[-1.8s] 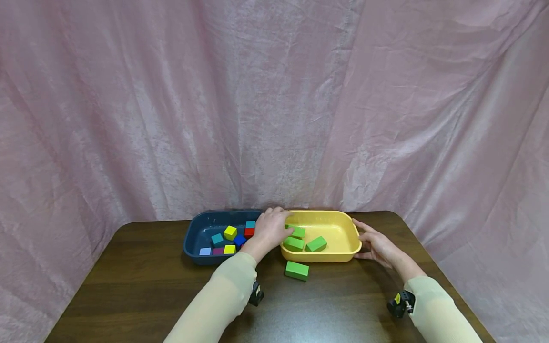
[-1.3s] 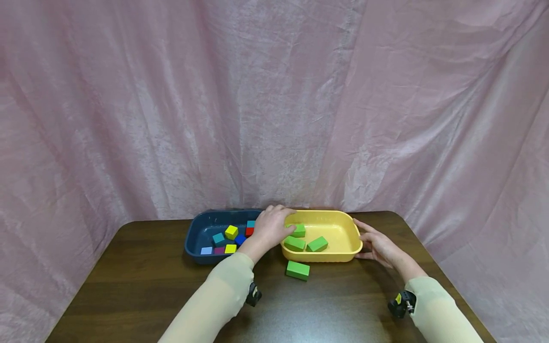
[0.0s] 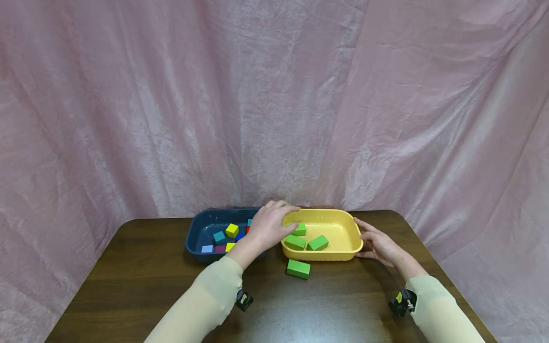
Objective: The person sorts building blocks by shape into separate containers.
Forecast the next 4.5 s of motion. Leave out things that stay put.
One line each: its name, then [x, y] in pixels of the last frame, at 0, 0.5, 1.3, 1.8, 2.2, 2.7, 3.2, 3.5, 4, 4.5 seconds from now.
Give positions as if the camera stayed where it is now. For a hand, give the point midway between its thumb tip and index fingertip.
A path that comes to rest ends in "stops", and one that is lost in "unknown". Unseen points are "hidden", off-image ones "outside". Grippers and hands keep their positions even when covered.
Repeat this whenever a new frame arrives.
green rectangular block: [298, 270] [298, 270] [298, 270] [298, 270] [299, 270] [300, 272] [299, 279] [299, 283] [299, 290] [298, 289]
left hand: [297, 217] [300, 222] [299, 250] [294, 274] [293, 284] [293, 286] [292, 291] [292, 295] [292, 299] [293, 284]

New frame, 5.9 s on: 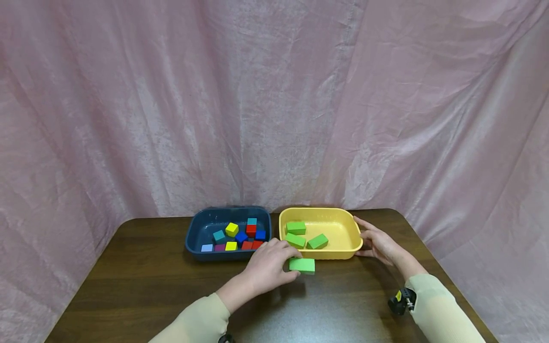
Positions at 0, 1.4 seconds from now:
green rectangular block: [302, 266] [296, 231]
left hand: [298, 266] [298, 232]

